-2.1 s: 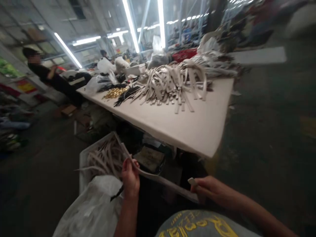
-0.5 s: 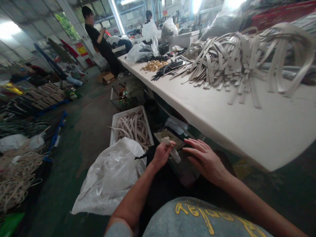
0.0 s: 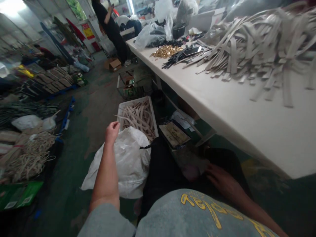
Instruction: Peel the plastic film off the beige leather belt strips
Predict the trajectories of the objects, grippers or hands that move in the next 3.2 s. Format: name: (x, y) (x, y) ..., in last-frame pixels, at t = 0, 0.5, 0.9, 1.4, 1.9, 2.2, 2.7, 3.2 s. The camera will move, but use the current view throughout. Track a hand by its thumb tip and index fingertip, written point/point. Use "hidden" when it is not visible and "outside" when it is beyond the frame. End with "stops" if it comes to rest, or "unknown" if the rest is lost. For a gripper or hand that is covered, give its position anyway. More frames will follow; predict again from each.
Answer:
clear plastic film sleeve: hidden hidden (123, 142) (164, 136) (198, 152) (201, 153) (217, 158) (219, 149)
clear plastic film sleeve: hidden hidden hidden (165, 156) (184, 163) (164, 156) hidden hidden
left hand: (119, 126)/(118, 124) (131, 153)/(130, 151) (125, 142)/(126, 144) (164, 128)/(164, 130) (201, 147)/(203, 149) (159, 141)/(161, 141) (111, 148)/(107, 150) (171, 181)/(175, 173)
right hand: (208, 175)/(204, 171) (205, 175)/(201, 173) (205, 174)/(201, 172) (202, 166)/(193, 164) (209, 143)/(192, 139) (214, 140)/(201, 142) (224, 143)/(214, 146) (222, 141)/(207, 148)

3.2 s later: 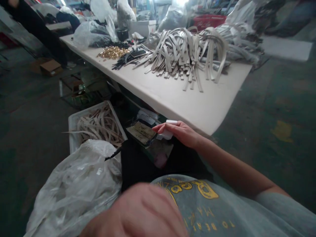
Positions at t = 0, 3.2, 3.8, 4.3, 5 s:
clear plastic film sleeve: (167, 131) (140, 147) (151, 149) (149, 149) (148, 145)
left hand: (131, 177)/(137, 167) (136, 141)/(137, 140) (152, 144)/(154, 145) (149, 143)/(150, 144) (153, 145)/(152, 146)

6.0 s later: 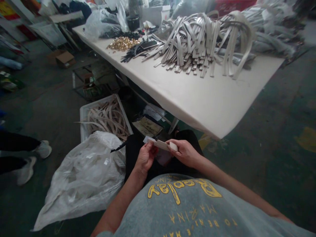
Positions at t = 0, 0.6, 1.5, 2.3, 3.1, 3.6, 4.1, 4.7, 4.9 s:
clear plastic film sleeve: (149, 141) (149, 140) (152, 139) (147, 138) (157, 139) (167, 142) (148, 141) (170, 163) (172, 164)
bunch of beige leather strips: (173, 147) (190, 151) (187, 144) (184, 142) (190, 139) (183, 155) (184, 140) (185, 124) (185, 128)
beige leather strip: (159, 144) (165, 144) (165, 142) (162, 140) (168, 144) (169, 146) (148, 141) (173, 156) (175, 157)
left hand: (153, 140)/(152, 143) (152, 139)/(153, 141) (159, 140)/(157, 143) (153, 138)/(150, 142) (161, 142)/(158, 145) (164, 143)/(168, 138) (120, 110)/(121, 107) (167, 144)/(169, 145) (175, 145)/(176, 139)
right hand: (168, 147)/(167, 149) (192, 152)/(182, 148) (184, 148)/(171, 138) (180, 147)/(168, 138) (181, 140)/(172, 136) (180, 156)/(175, 157) unknown

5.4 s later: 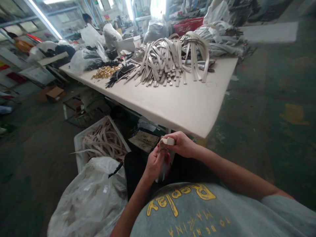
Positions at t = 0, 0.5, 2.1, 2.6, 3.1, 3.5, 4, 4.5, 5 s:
clear plastic film sleeve: (162, 167) (165, 158) hidden hidden hidden hidden hidden hidden hidden
bunch of beige leather strips: (169, 142) (173, 139) hidden (156, 165) (153, 163) (155, 166) (155, 168) (153, 166) (154, 158)
beige leather strip: (162, 163) (165, 152) hidden hidden hidden hidden hidden hidden hidden
clear plastic film sleeve: hidden hidden hidden hidden hidden hidden hidden (107, 188) (142, 133)
beige leather strip: hidden hidden hidden hidden hidden hidden (146, 166) (145, 165) (142, 158)
left hand: (166, 150)/(168, 153) (168, 162)/(169, 162) (157, 162)/(157, 155) (156, 172)/(156, 170) (161, 176)/(158, 172) (160, 175)/(159, 171) (143, 173)/(142, 175) (108, 188)/(110, 191) (134, 135)/(138, 134)
right hand: (161, 147)/(162, 149) (163, 140)/(161, 142) unknown

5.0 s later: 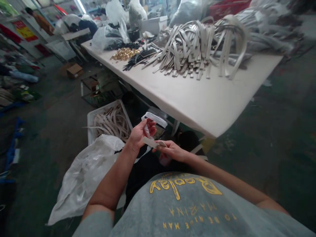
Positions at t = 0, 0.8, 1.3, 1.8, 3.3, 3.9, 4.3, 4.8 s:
bunch of beige leather strips: (162, 145) (166, 126) (166, 124) (160, 123) (170, 151) (169, 153) (163, 148) (167, 144)
clear plastic film sleeve: (154, 119) (154, 153) (160, 147) (159, 147) (149, 145) (147, 143) (152, 143) (150, 140)
beige leather strip: (151, 142) (157, 123) (158, 120) (151, 118) (162, 146) (160, 148) (157, 146) (158, 144)
left hand: (145, 119)/(150, 120) (152, 145)/(156, 145) (160, 157)/(163, 154) (163, 158)/(164, 160) (149, 143)/(150, 144) (149, 143)/(150, 144) (156, 145)/(156, 145) (155, 143)/(156, 142)
right hand: (157, 147)/(152, 150) (160, 126)/(156, 131) (162, 124)/(155, 130) (155, 122)/(153, 128) (168, 152)/(170, 158) (168, 154)/(171, 160) (162, 150)/(165, 158) (164, 145)/(169, 152)

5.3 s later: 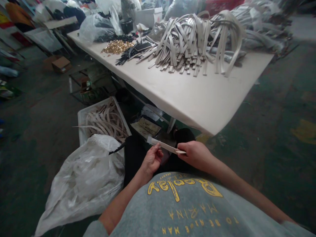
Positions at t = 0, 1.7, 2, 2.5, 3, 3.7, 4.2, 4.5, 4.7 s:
bunch of beige leather strips: (181, 152) (166, 143) (169, 144) (171, 145) (177, 147) (177, 146) (188, 160) (185, 158) (187, 132)
clear plastic film sleeve: (152, 141) (155, 142) (156, 140) (154, 139) (153, 138) (158, 138) (162, 149) (148, 143) (155, 163)
beige leather strip: (166, 147) (159, 142) (160, 141) (162, 142) (165, 143) (169, 145) (162, 149) (148, 143) (155, 163)
left hand: (160, 145)/(159, 146) (163, 144)/(161, 144) (164, 144)/(162, 144) (160, 142)/(158, 142) (160, 140)/(158, 139) (163, 142)/(161, 141) (142, 125)/(148, 124) (129, 112)/(131, 110) (149, 128)/(152, 128)
right hand: (177, 152)/(179, 154) (165, 143)/(169, 146) (169, 145)/(171, 149) (168, 145)/(171, 150) (170, 145)/(174, 152) (172, 146)/(164, 140) (178, 165)/(177, 169) (176, 161)/(175, 167) (178, 131)/(168, 134)

